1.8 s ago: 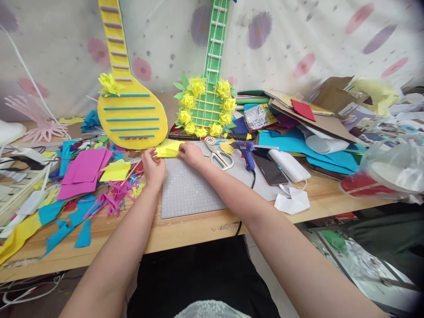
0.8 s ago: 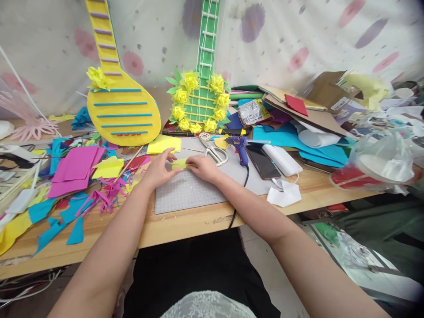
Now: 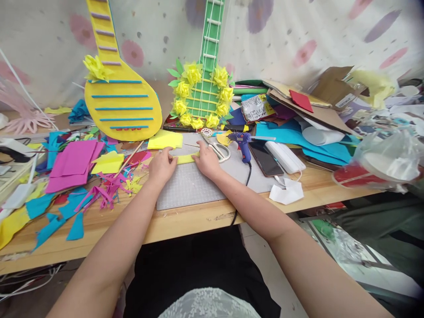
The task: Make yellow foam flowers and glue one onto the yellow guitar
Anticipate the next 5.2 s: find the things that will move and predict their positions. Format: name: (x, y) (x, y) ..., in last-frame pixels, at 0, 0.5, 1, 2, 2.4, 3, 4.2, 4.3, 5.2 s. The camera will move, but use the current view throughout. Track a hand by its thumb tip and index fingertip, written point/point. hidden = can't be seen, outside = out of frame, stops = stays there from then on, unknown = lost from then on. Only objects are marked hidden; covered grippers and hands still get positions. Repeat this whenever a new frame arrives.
left hand: (176, 158)/(174, 150) (176, 158)/(173, 148) (176, 158)/(173, 150) (181, 158)/(176, 157) (181, 159)/(178, 158) (183, 159)/(179, 158) (186, 160)/(178, 157) (184, 161)/(177, 158) (180, 163)/(177, 160)
right hand: (194, 155)/(197, 144) (195, 156)/(196, 146) (195, 155)/(197, 151) (195, 154)/(196, 153) (197, 153)/(197, 153) (197, 153)/(197, 153) (193, 158)/(190, 155) (193, 158)/(190, 155) (191, 160)/(187, 155)

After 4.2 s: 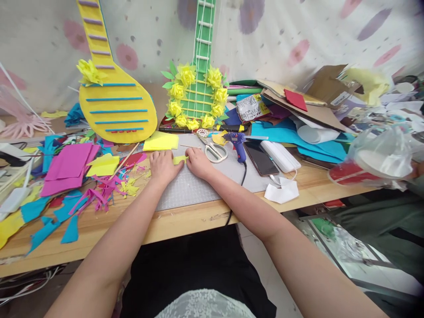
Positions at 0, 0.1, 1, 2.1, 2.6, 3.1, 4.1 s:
small yellow sheet: (180, 159) (179, 160) (179, 160) (179, 153) (181, 150) (180, 153) (179, 153)
left hand: (182, 161)/(173, 158) (179, 162)/(172, 159) (175, 164)/(172, 162) (177, 161)/(172, 155) (176, 161)/(172, 157) (174, 163)/(176, 161) (173, 163)/(175, 163)

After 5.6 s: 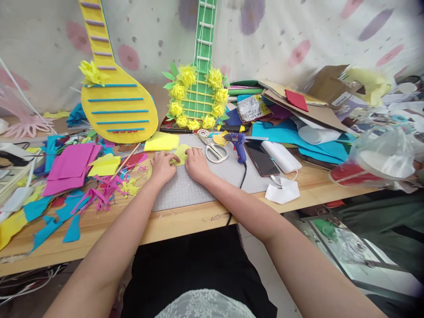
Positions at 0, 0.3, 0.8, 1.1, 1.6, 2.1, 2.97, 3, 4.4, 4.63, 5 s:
small yellow sheet: (180, 154) (178, 155) (182, 155) (183, 156) (167, 146) (178, 156) (180, 156) (180, 156) (180, 157) stops
left hand: (171, 164)/(178, 162) (165, 163)/(174, 157) (179, 165)/(180, 167) (182, 166)/(183, 168) (168, 154)/(169, 156) (181, 165)/(181, 163) (179, 162)/(179, 157) (179, 162)/(179, 157) (180, 164)/(180, 162) (176, 164)/(180, 162) (163, 165)/(174, 158)
right hand: (188, 158)/(185, 155) (188, 157)/(184, 154) (190, 160)/(184, 162) (195, 158)/(185, 156) (207, 154)/(198, 141) (196, 161)/(185, 151) (186, 159)/(184, 154) (186, 159)/(184, 154) (189, 160)/(184, 157) stops

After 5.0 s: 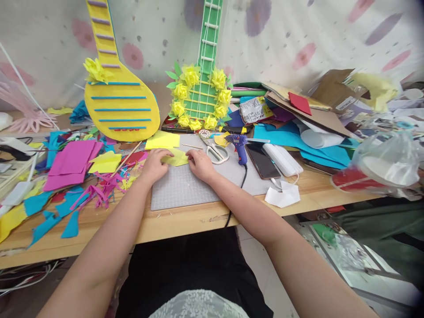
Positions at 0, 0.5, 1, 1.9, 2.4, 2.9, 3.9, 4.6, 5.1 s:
left hand: (164, 164)/(174, 158) (178, 162)/(178, 159) (179, 164)/(178, 160) (176, 164)/(174, 157) (171, 156)/(172, 149) (170, 165)/(177, 156) (177, 165)/(181, 156) (176, 163)/(178, 150) (177, 160)/(178, 152)
right hand: (191, 160)/(185, 156) (189, 165)/(182, 165) (193, 162)/(187, 163) (196, 153)/(195, 151) (194, 157)/(193, 148) (191, 161)/(183, 154) (187, 159)/(183, 158) (188, 163)/(185, 164) (188, 160)/(187, 156)

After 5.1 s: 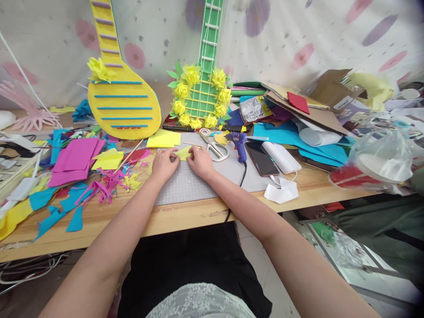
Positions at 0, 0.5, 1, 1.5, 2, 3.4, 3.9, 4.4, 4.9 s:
left hand: (178, 158)/(179, 150) (180, 158)/(181, 154) (183, 159)/(184, 159) (179, 159)/(183, 159) (174, 159)/(177, 153) (180, 160)/(182, 150) (178, 163)/(185, 151) stops
right hand: (189, 158)/(188, 153) (189, 158)/(188, 155) (186, 159)/(188, 157) (194, 159)/(190, 158) (201, 154)/(196, 149) (191, 165)/(184, 157) (197, 159)/(187, 153) (185, 162)/(183, 155) (191, 157)/(186, 153)

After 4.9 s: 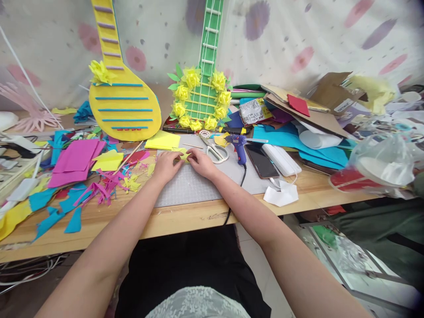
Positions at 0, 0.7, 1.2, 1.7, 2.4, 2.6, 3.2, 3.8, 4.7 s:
red paper tub in clear plastic bag: (376, 167) (376, 167) (376, 167) (376, 167) (376, 167) (376, 167) (376, 167) (373, 167) (252, 159)
left hand: (183, 160)/(184, 156) (182, 159)/(183, 153) (182, 160)/(182, 153) (182, 160)/(183, 160) (186, 161)/(183, 161) (184, 161)/(183, 160) (171, 160)/(178, 156) (170, 157)/(176, 155) (168, 157)/(174, 155)
right hand: (190, 159)/(186, 154) (187, 160)/(186, 151) (190, 161)/(186, 153) (191, 160)/(185, 153) (191, 159)/(186, 152) (191, 160)/(185, 152) (217, 150)/(213, 145) (328, 173)/(385, 180) (242, 181)/(253, 149)

